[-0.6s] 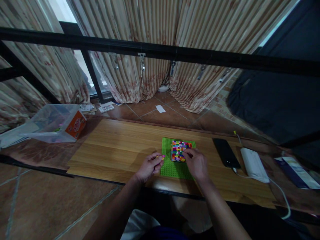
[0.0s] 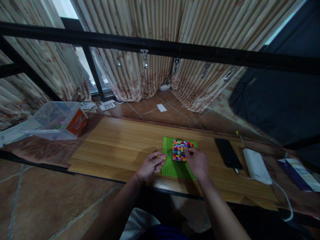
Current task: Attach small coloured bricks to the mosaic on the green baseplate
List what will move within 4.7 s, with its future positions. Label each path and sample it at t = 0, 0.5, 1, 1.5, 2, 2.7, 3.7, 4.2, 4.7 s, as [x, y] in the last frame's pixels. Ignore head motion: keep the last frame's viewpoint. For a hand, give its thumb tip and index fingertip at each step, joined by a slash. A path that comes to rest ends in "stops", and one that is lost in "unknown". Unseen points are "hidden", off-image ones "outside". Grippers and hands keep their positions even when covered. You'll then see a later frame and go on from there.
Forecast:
small pink brick: [165, 156] [164, 157] [166, 158] [172, 159] [185, 153] hidden hidden hidden hidden
left hand: [165, 157]/[163, 158] [165, 157]/[164, 158] [166, 159]/[165, 160] [166, 159]/[164, 160] [165, 157]/[163, 159] [165, 157]/[163, 158] [165, 158]/[163, 158] [164, 158]/[164, 162] [167, 159]/[166, 164]
right hand: [187, 150]/[185, 153] [187, 150]/[184, 154] [168, 158]/[166, 159] [172, 160]/[169, 161] [188, 154]/[185, 154] [185, 153]/[184, 152] [184, 152]/[185, 150] [167, 161]/[163, 158] [171, 164]/[168, 163]

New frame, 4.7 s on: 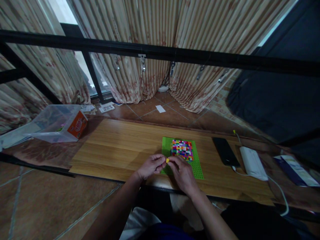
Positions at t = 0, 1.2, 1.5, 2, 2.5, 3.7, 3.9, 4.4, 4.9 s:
handful of small coloured bricks: hidden [159, 163] [158, 163] [157, 161] [161, 166] [171, 170] [173, 179] hidden hidden
small yellow brick: [167, 161] [185, 152] hidden hidden hidden hidden hidden hidden hidden
left hand: [166, 158]/[166, 163] [163, 155]/[166, 159] [162, 154]/[166, 159] [160, 152]/[164, 155] [160, 157]/[165, 156] [173, 160]/[175, 159] [179, 168]/[179, 170] [185, 168]/[184, 171] [174, 157]/[174, 159]
right hand: [170, 163]/[167, 162] [186, 152]/[184, 149] [187, 150]/[185, 149] [186, 149]/[185, 147] [185, 148]/[186, 148] [181, 170]/[176, 168] [186, 167]/[181, 170] [188, 169]/[183, 167] [188, 151]/[187, 151]

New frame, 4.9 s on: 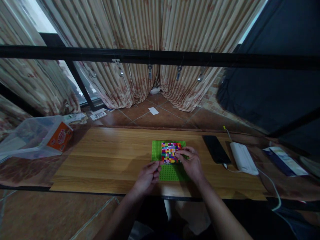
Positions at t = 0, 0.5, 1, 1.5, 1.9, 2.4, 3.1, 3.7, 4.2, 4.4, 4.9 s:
handful of small coloured bricks: hidden hidden [152, 173] [158, 176] [159, 178] hidden hidden hidden hidden hidden hidden
small pink brick: hidden hidden hidden hidden hidden hidden [167, 173] [154, 168] stops
left hand: [161, 163]/[163, 164] [160, 162]/[162, 165] [156, 162]/[159, 163] [155, 164]/[164, 162] [161, 167]/[168, 164] [167, 174]/[166, 178] [166, 172]/[166, 174] [154, 166]/[155, 169] stops
right hand: [177, 154]/[176, 153] [175, 153]/[178, 153] [175, 153]/[178, 153] [168, 175]/[161, 170] [168, 178]/[163, 172] [172, 178]/[169, 178] [180, 166]/[177, 164] [176, 156]/[174, 154] [177, 154]/[177, 152] [177, 153]/[176, 151] [177, 153]/[179, 150]

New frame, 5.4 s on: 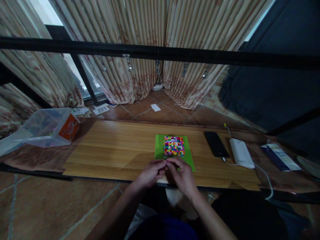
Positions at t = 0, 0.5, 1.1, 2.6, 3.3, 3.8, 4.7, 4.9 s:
handful of small coloured bricks: hidden [155, 167] [152, 164] hidden hidden hidden [164, 168] [164, 170]
small pink brick: [166, 161] [182, 147] [178, 144] hidden hidden hidden hidden hidden
left hand: [168, 162]/[167, 166] [161, 157]/[163, 161] [156, 159]/[160, 159] [162, 159]/[162, 161] [169, 164]/[170, 158] [182, 168]/[182, 166] [167, 165]/[170, 163] [169, 166]/[172, 162]
right hand: [169, 164]/[165, 161] [184, 148]/[182, 148] [180, 146]/[177, 146] [180, 144]/[180, 145] [169, 163]/[165, 164] [183, 170]/[180, 169] [181, 146]/[179, 145] [180, 146]/[179, 145]

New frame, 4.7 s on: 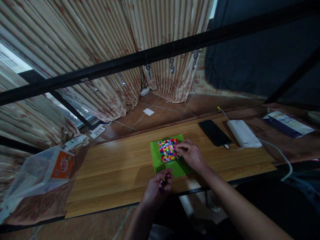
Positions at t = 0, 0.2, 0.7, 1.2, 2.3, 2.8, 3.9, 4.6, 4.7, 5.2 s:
handful of small coloured bricks: [164, 181] [164, 182] [167, 180] [169, 179] [176, 180] [165, 181] [153, 177] [154, 174] [155, 175] [164, 180]
left hand: [166, 176]/[170, 172] [168, 176]/[171, 171] [169, 172]/[173, 172] [169, 167]/[175, 171] [174, 167]/[181, 166] [168, 170]/[171, 168] [157, 167]/[160, 165] [155, 165]/[160, 166] [157, 167]/[162, 167] [166, 169]/[171, 173]
right hand: [176, 149]/[175, 148] [175, 149]/[174, 148] [176, 146]/[176, 143] [175, 146]/[175, 143] [183, 175]/[177, 174] [185, 157]/[182, 157] [178, 149]/[179, 147] [177, 146]/[179, 147] [177, 146]/[179, 147] [179, 159]/[176, 158]

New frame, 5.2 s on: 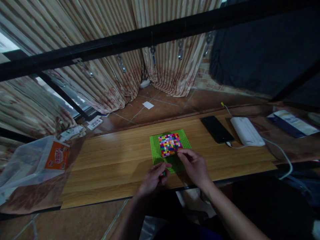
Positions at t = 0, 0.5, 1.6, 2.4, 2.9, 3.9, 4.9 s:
left hand: [166, 164]/[170, 167] [171, 164]/[173, 178] [168, 163]/[175, 171] [169, 164]/[176, 170] [170, 164]/[176, 171] [157, 159]/[169, 157] [156, 158]/[170, 158]
right hand: [180, 154]/[177, 153] [173, 169]/[170, 173] [181, 143]/[180, 142] [182, 143]/[180, 141] [182, 141]/[180, 141] [177, 166]/[173, 165] [169, 170]/[166, 170]

